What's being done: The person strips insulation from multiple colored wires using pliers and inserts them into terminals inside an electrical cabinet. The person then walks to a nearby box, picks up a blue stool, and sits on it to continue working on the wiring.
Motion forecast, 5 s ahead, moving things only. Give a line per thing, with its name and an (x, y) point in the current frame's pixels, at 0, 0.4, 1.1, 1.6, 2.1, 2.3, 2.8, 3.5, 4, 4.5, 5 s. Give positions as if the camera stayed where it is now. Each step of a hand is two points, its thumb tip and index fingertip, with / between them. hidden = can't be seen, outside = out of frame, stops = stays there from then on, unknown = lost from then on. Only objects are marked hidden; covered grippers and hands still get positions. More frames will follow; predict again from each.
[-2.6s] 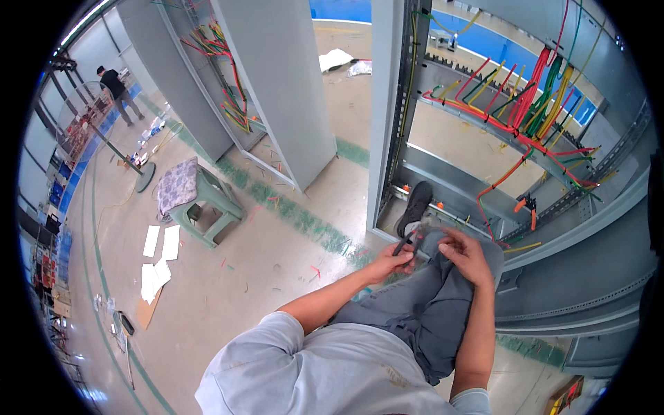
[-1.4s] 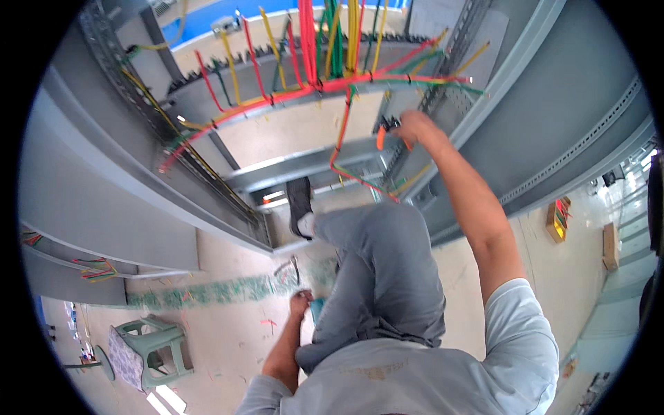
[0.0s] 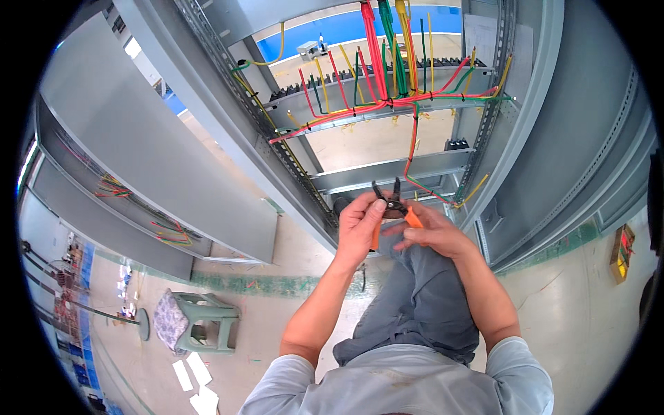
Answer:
orange-handled wire stripper: (393, 206) (403, 203) (388, 150) (343, 87) (340, 83) stops
left hand: (381, 202)/(391, 190) (378, 170)/(376, 154) (307, 94)/(313, 91) (310, 84)/(318, 76) (321, 86)/(328, 79) (321, 86)/(328, 78) (323, 86)/(329, 76) (322, 87)/(330, 79) (324, 86)/(329, 75) (323, 86)/(329, 74) (323, 86)/(331, 80)
right hand: (406, 229)/(391, 207) (394, 220)/(381, 204) (379, 168)/(393, 141) (340, 102)/(358, 79) (336, 101)/(349, 71) (337, 99)/(348, 70) (336, 98)/(345, 70) (338, 98)/(339, 68) (341, 95)/(340, 67) (344, 95)/(338, 66) (357, 89)/(338, 67)

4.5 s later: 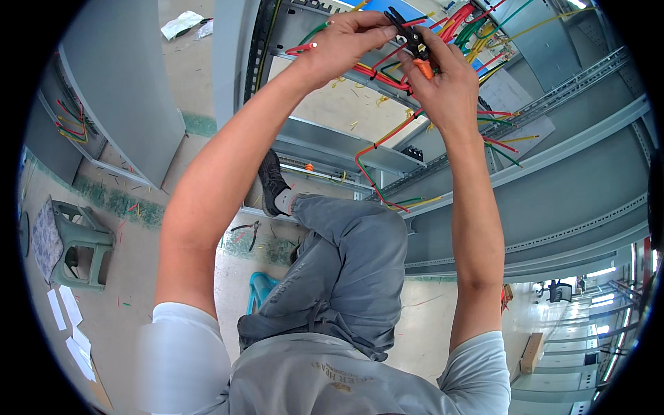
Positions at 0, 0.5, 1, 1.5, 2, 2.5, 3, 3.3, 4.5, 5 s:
orange-handled wire stripper: (414, 44) (417, 43) (596, 84) (435, 70) (422, 49) (421, 46) (421, 45) (419, 45) (456, 77) (420, 51)
right hand: (404, 59)/(422, 31) (416, 62)/(422, 31) (577, 72)/(570, 56) (426, 83)/(439, 61) (424, 68)/(436, 43) (423, 63)/(433, 36) (416, 60)/(429, 35) (415, 60)/(426, 33) (450, 88)/(462, 64) (419, 69)/(433, 54)

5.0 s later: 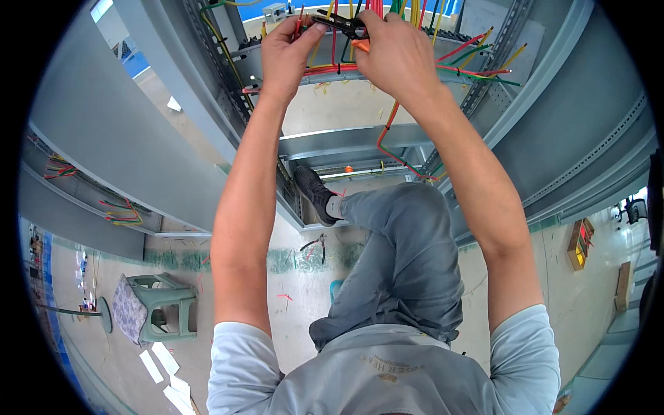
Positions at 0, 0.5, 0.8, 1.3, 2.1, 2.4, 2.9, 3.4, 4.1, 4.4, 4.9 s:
orange-handled wire stripper: (354, 28) (350, 26) (351, 25) (350, 25) (353, 24) (355, 23) (356, 21) outside (363, 19) stops
left hand: (321, 26)/(320, 19) (321, 26)/(319, 18) (323, 25)/(322, 17) (325, 24)/(324, 17) (325, 24)/(324, 15) (327, 24)/(329, 16) (331, 22)/(329, 14) (328, 27)/(318, 15) (335, 18)/(336, 10) (332, 16)/(337, 9) (328, 17)/(334, 12)
right hand: (364, 44)/(368, 23) (358, 40)/(370, 25) (360, 39)/(371, 26) (358, 37)/(370, 27) (356, 38)/(362, 16) (359, 37)/(362, 16) (368, 34)/(363, 14) (430, 10)/outside (373, 32)/(387, 27) (370, 29)/(380, 22) (370, 27)/(379, 20)

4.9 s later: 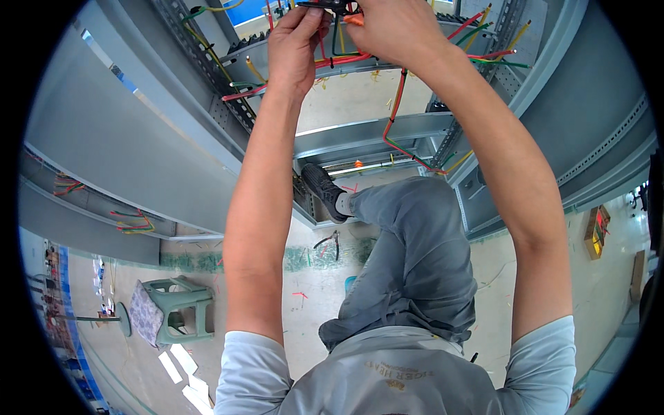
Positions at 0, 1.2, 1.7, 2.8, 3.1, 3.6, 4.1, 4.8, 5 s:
orange-handled wire stripper: (345, 6) (346, 3) hidden (369, 7) (369, 6) (370, 5) outside (402, 16) (390, 8)
left hand: (312, 11)/(318, 5) (320, 10)/(326, 9) (316, 12)/(323, 7) (339, 9)/(339, 3) (339, 12)/(337, 2) (340, 7)/(340, 2) (334, 20)/(324, 8) (353, 12)/(332, 3) (342, 4)/outside
right hand: (356, 16)/(365, 8) (358, 12)/(367, 4) outside (378, 18)/outside (379, 18)/(375, 0) (381, 14)/outside outside (408, 28)/(405, 13) (397, 22)/(401, 10)

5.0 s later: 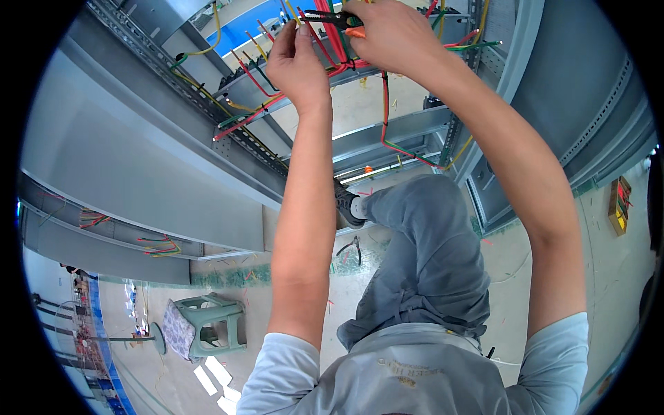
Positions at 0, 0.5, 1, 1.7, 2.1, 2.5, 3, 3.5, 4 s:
orange-handled wire stripper: (345, 21) (329, 22) (328, 21) (329, 21) (328, 21) (324, 22) outside (406, 10) (396, 1)
right hand: (355, 32)/(358, 19) (339, 31)/(341, 15) (339, 28)/(333, 10) (343, 26)/(330, 8) (343, 24)/(332, 8) (339, 20)/(329, 7) outside (410, 21)/(420, 13) (408, 14)/(411, 2)

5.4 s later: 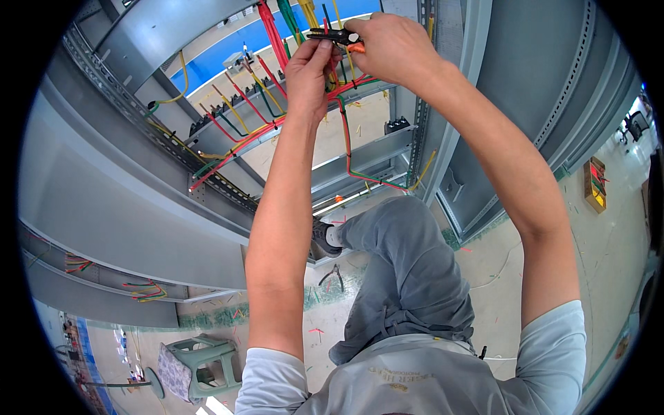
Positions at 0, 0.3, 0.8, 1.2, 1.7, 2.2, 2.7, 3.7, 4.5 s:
orange-handled wire stripper: (348, 37) (349, 36) (340, 35) outside (375, 36) (357, 32) (358, 31) (360, 31) (410, 11)
left hand: (327, 42)/(333, 39) (328, 41)/(333, 40) (320, 42)/(328, 41) (317, 35)/(321, 31) (333, 28)/(332, 24) (338, 33)/(339, 34) (340, 32)/(341, 32) (342, 32)/(343, 34) (341, 27)/(344, 24)
right hand: (362, 46)/(356, 30) (366, 47)/(362, 34) (353, 35)/(354, 19) outside (368, 50)/(381, 43) (366, 43)/(371, 33) (369, 43)/(373, 33) (369, 42)/(369, 27) outside

